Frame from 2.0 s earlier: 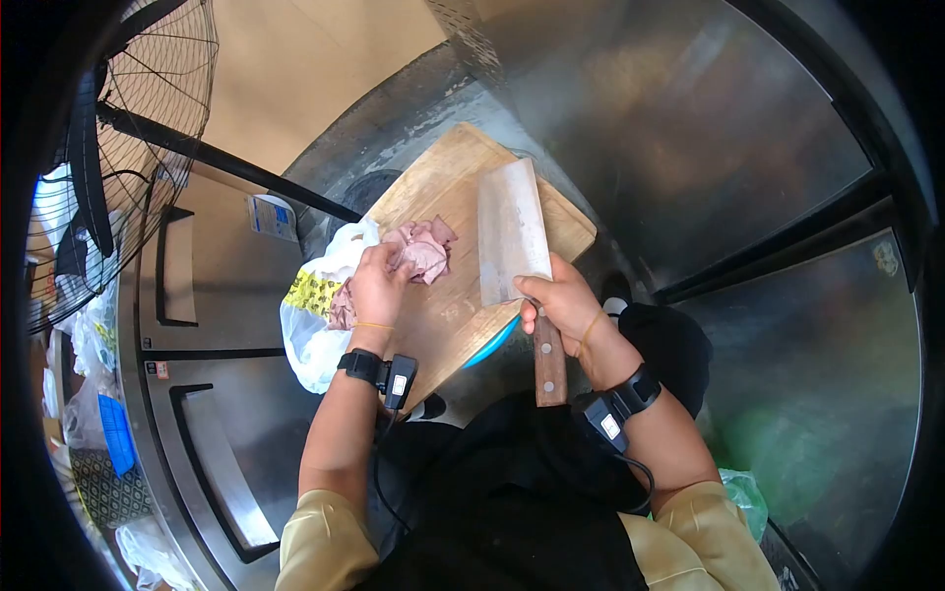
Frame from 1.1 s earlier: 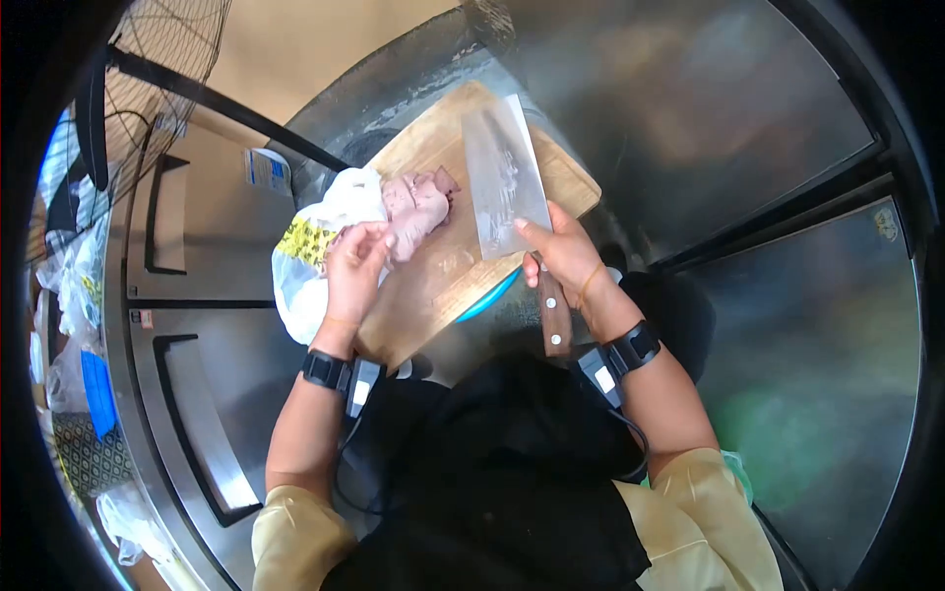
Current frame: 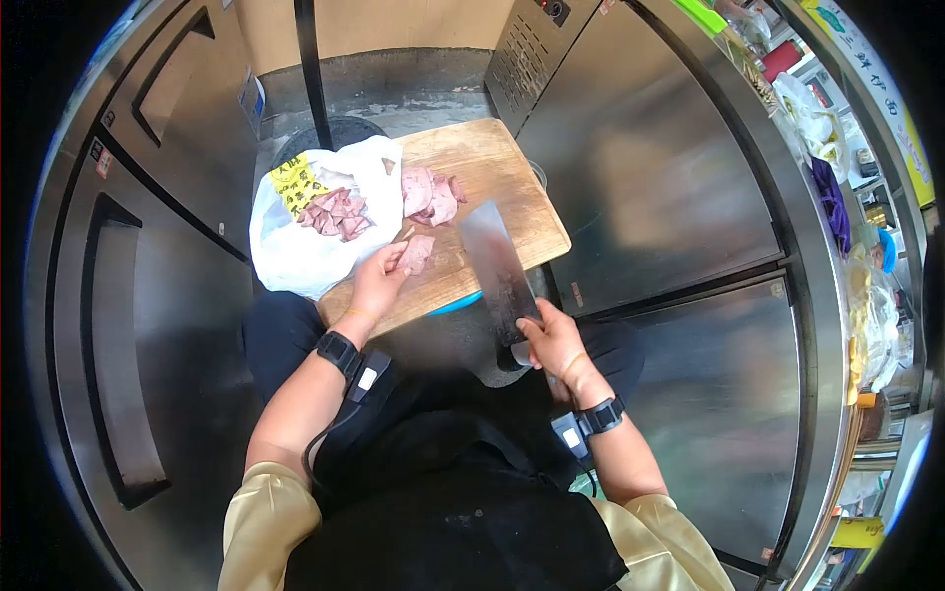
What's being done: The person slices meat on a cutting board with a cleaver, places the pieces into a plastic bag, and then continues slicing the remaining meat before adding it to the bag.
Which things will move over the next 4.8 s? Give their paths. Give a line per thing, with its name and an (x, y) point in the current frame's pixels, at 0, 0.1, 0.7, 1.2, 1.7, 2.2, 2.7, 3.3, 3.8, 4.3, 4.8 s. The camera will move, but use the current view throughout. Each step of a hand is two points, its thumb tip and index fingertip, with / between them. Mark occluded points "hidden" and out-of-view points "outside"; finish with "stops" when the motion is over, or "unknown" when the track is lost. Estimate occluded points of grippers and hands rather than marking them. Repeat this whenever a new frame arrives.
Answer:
cleaver with wooden handle: (503, 281) (494, 284) (473, 288) (470, 290) (438, 301) (432, 299) (469, 290) (513, 286) (486, 286) (462, 294) (457, 293)
pink meat slice: (416, 254) (413, 255) (411, 254) (410, 254) (414, 251) (413, 257) (413, 257) (416, 243) (414, 245) (409, 272) (414, 268)
left hand: (413, 269)/(411, 247) (402, 277)/(400, 251) (394, 284)/(387, 271) (385, 280)/(383, 270) (382, 281)/(382, 272) (376, 311)/(378, 308) (393, 367)/(397, 366) (407, 266)/(401, 247) (417, 271)/(415, 243) (407, 290)/(409, 272) (409, 292)/(412, 271)
right hand: (519, 324)/(522, 312) (509, 330)/(513, 319) (498, 338)/(504, 322) (495, 339)/(503, 332) (472, 346)/(479, 337) (468, 343)/(471, 328) (491, 340)/(495, 330) (518, 327)/(517, 317) (500, 331)/(504, 327) (495, 341)/(501, 330) (495, 338)/(498, 328)

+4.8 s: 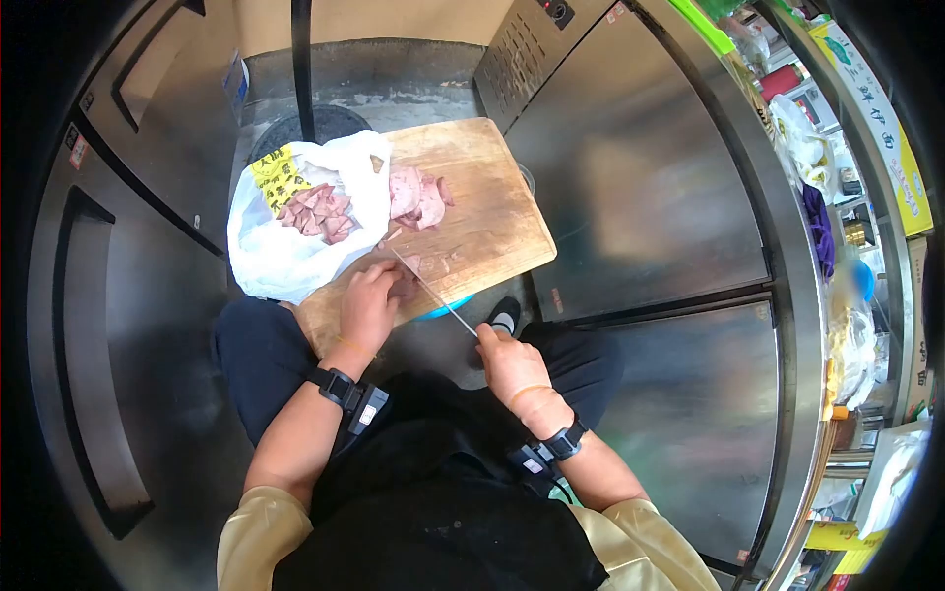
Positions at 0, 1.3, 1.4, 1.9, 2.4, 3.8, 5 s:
cleaver with wooden handle: (444, 303) (460, 295) (460, 296) (456, 307) (460, 309) (427, 319) (422, 319)
pink meat slice: (403, 276) (402, 279) (402, 280) (392, 288) (397, 284) (380, 294) (382, 287)
left hand: (394, 299)/(398, 277) (405, 291)/(399, 262) (402, 292)/(396, 261) (386, 299)/(385, 259) (402, 302)/(400, 267) (378, 313)/(368, 283) (383, 308)/(369, 278)
right hand: (483, 351)/(486, 341) (490, 349)/(497, 334) (488, 351)/(495, 335) (483, 357)/(491, 349) (484, 362)/(492, 352) (465, 363)/(469, 355) (470, 371)/(463, 356)

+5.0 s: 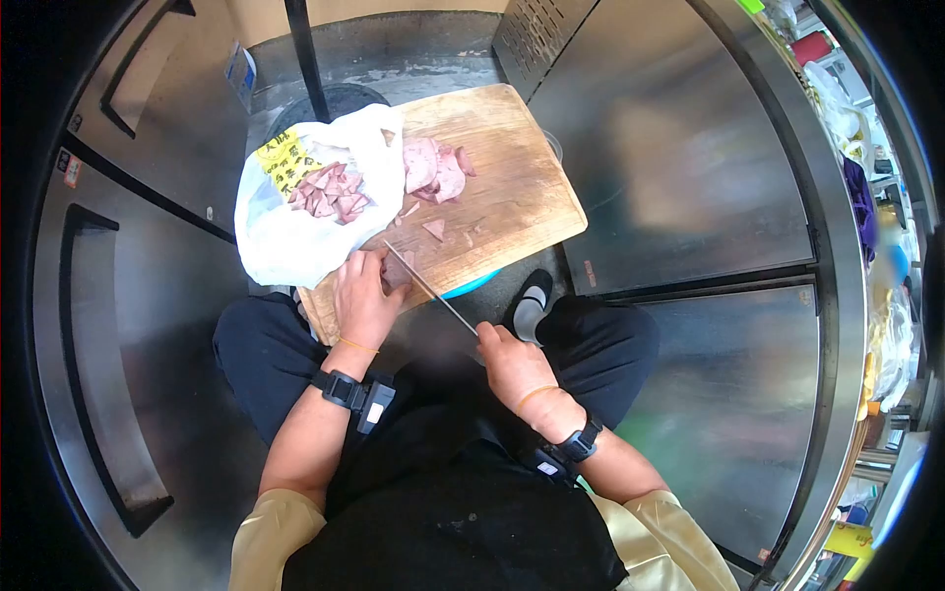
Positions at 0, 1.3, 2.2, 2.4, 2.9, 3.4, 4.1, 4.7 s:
cleaver with wooden handle: (442, 298) (431, 277) (429, 299) (426, 299) (427, 295) (423, 296) (439, 286) (441, 303)
pink meat slice: (396, 267) (391, 260) (378, 273) (377, 275) (379, 274) (379, 272) (382, 278) (386, 291)
left hand: (402, 288)/(385, 257) (393, 276)/(385, 253) (380, 291)/(369, 272) (381, 289)/(366, 275) (381, 290)/(367, 277) (380, 290)/(366, 280) (388, 294)/(371, 274) (384, 303)/(373, 291)
right hand: (494, 354)/(486, 338) (484, 335)/(475, 315) (484, 348)/(478, 333) (487, 346)/(478, 333) (487, 338)/(485, 327) (497, 337)/(483, 323) (483, 334)/(489, 323) (481, 352)/(490, 340)

